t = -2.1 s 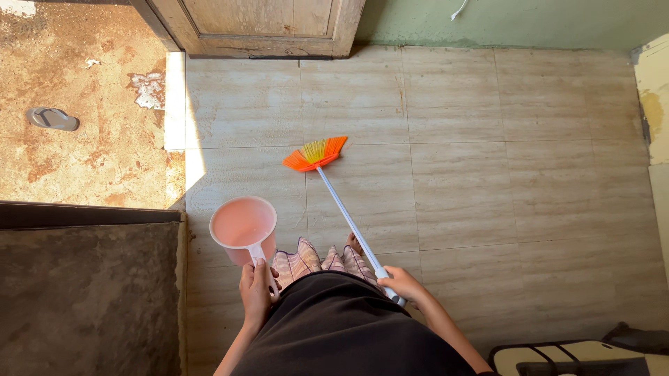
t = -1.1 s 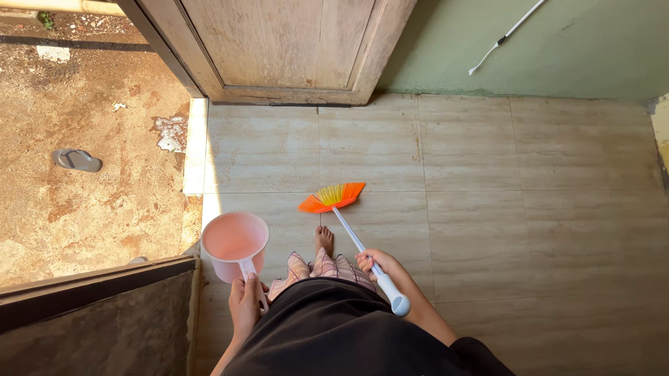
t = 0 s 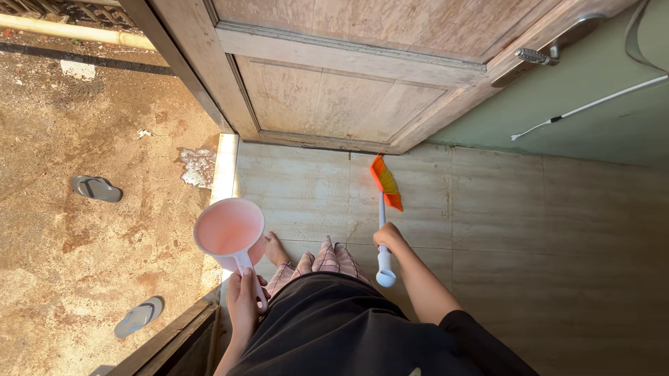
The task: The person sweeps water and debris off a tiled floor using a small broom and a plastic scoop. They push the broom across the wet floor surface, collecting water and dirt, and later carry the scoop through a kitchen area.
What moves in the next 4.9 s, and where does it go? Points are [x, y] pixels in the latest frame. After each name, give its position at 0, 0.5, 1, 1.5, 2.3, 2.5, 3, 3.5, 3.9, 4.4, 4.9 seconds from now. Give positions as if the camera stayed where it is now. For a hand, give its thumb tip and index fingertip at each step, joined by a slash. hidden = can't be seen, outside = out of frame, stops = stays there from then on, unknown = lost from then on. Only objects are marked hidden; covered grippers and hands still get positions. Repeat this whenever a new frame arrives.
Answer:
pink plastic water scoop: [231, 236] [166, 225] [158, 208] [162, 220] [188, 273] [203, 290] [223, 361] outside outside outside outside
broom with orange and yellow bristles: [383, 210] [242, 189] [317, 200] [218, 215] [380, 245] [336, 261] [290, 281] [358, 319] [263, 336] outside [253, 362]
left hand: [245, 271]/[255, 272] [181, 252]/[193, 257] [174, 238]/[186, 244] [177, 249]/[189, 255] [207, 303]/[217, 306] [221, 322]/[231, 325] outside outside outside outside outside
right hand: [377, 241]/[381, 238] [263, 217]/[265, 216] [330, 242]/[334, 233] [248, 240]/[246, 239] [376, 276]/[380, 275] [343, 298]/[346, 296] [323, 313]/[321, 307] [374, 365]/[376, 356] [286, 359]/[289, 358] outside outside

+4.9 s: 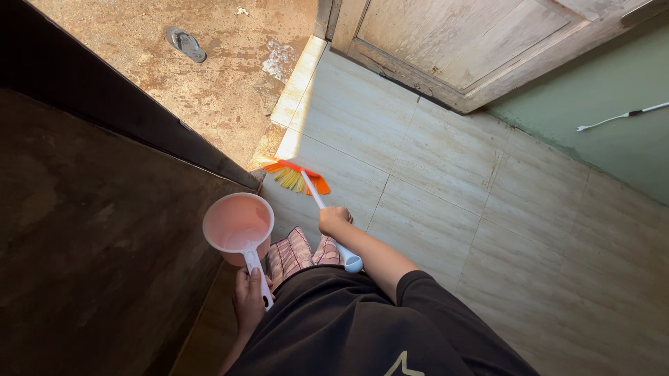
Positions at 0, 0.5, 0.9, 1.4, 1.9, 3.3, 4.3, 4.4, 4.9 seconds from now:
pink plastic water scoop: [240, 232] [240, 233] [261, 230] [271, 245] [274, 278] [243, 356] outside outside outside
broom with orange and yellow bristles: [316, 195] [351, 177] [384, 235] [356, 240] [375, 268] [358, 310] [301, 341] [290, 360] [266, 341]
left hand: [254, 268]/[262, 269] [251, 271]/[258, 273] [263, 269]/[269, 272] [269, 285]/[272, 291] [280, 316]/[284, 317] outside outside outside outside
right hand: [331, 225]/[331, 221] [368, 225]/[372, 220] [380, 283]/[383, 275] [359, 286]/[360, 277] [386, 355]/[393, 323] outside/[402, 369] outside outside outside

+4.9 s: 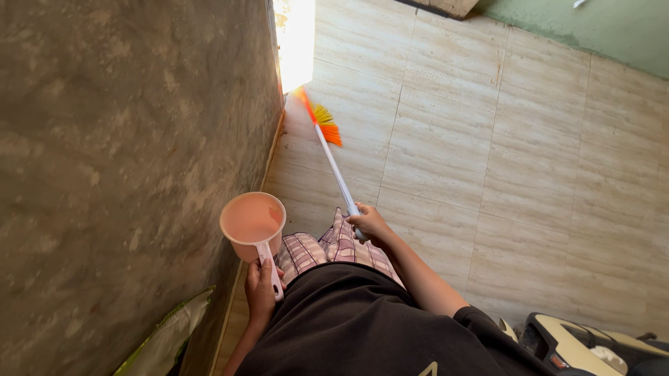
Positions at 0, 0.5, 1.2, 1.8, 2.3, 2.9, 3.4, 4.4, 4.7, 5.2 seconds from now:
pink plastic water scoop: [255, 227] [265, 251] [269, 282] [237, 312] [219, 322] [217, 338] [221, 352] outside outside outside
broom with orange and yellow bristles: [334, 167] [339, 192] [326, 235] [302, 212] [285, 277] [299, 236] [311, 334] [320, 337] outside [326, 362]
left hand: [265, 259]/[273, 262] [279, 283]/[285, 284] [283, 316]/[290, 314] [243, 354]/[251, 353] [221, 365]/[229, 366] outside outside outside outside outside
right hand: [350, 220]/[352, 206] [388, 253]/[386, 244] [377, 291]/[374, 280] [315, 287]/[317, 272] [316, 358]/[315, 340] [326, 304]/[324, 300] outside outside outside outside

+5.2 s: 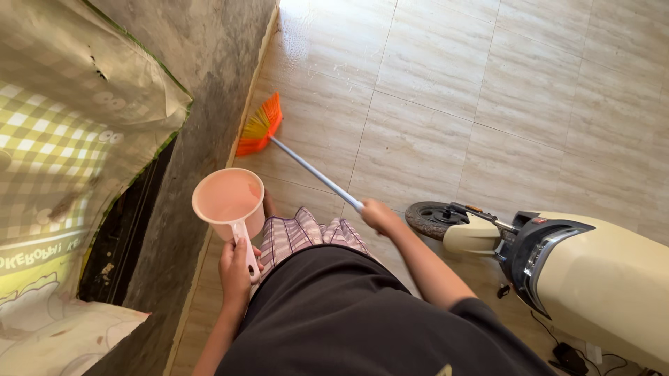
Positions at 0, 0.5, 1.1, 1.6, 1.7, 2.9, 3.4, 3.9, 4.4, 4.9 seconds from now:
pink plastic water scoop: [231, 205] [230, 218] [228, 207] [217, 186] [211, 179] [248, 173] [310, 193] [319, 195] [322, 202] [296, 223]
broom with orange and yellow bristles: [304, 164] [306, 175] [319, 165] [303, 121] [302, 116] [368, 196] [386, 154] [407, 198] [409, 182] [373, 235]
left hand: [240, 238]/[248, 239] [242, 252]/[250, 252] [239, 240]/[247, 240] [226, 219]/[235, 222] [220, 215]/[229, 217] [254, 205]/[261, 208] [310, 229]/[312, 233] [319, 230]/[321, 235] [318, 238]/[320, 244] [294, 257]/[299, 260]
right hand: [364, 210]/[362, 212] [365, 227]/[363, 226] [375, 242]/[366, 220] [320, 171]/[328, 176] [321, 171]/[328, 179] [400, 260]/[401, 248] [399, 223]/[403, 212] [417, 270]/[420, 258] [412, 255]/[416, 244] [408, 310]/[406, 294]

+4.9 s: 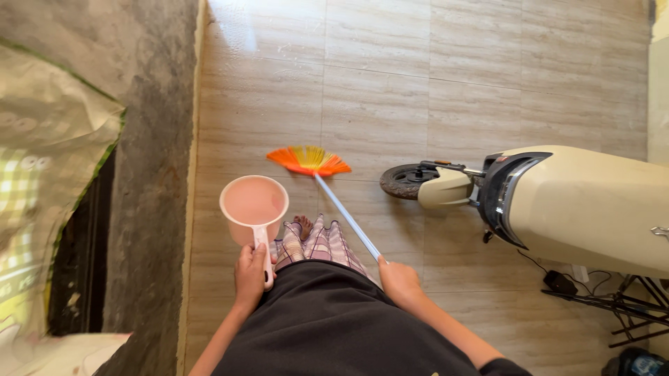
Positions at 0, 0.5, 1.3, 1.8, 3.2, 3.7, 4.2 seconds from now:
pink plastic water scoop: [255, 210] [240, 253] [239, 291] [305, 279] [287, 353] outside outside
broom with orange and yellow bristles: [340, 207] [312, 179] [376, 212] [382, 231] [394, 297] [349, 294] [316, 297]
left hand: [260, 244]/[266, 246] [245, 291]/[252, 290] [247, 326]/[254, 325] [307, 316]/[312, 313] outside outside outside
right hand: [387, 270]/[383, 256] [336, 250]/[337, 226] [374, 262]/[370, 260] [413, 307]/[414, 298] [473, 358]/[456, 341] [414, 342]/[401, 327] [374, 356]/[367, 343]

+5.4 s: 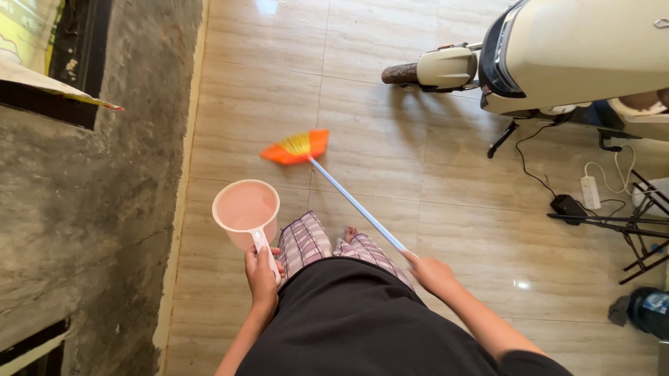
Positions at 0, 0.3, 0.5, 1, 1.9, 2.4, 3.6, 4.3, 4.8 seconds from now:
pink plastic water scoop: [248, 214] [252, 228] [261, 237] [285, 237] [306, 255] [308, 260] [362, 278] [349, 282] [345, 262]
broom with orange and yellow bristles: [345, 194] [373, 220] [344, 195] [355, 191] [386, 217] [404, 286] [419, 249] [438, 293] [399, 215]
left hand: [262, 248]/[266, 246] [268, 258]/[273, 256] [278, 266]/[281, 263] [301, 270]/[304, 267] [305, 293]/[307, 290] [309, 294]/[310, 293] [366, 315]/[361, 309] [353, 316]/[350, 313] [342, 300]/[340, 295]
right hand: [412, 271]/[402, 250] [449, 286]/[436, 268] [410, 254]/[398, 240] [424, 257]/[414, 243] [401, 299]/[401, 281] [427, 375]/[428, 355] [447, 325]/[439, 308] outside/[476, 358] [423, 275]/[417, 263]

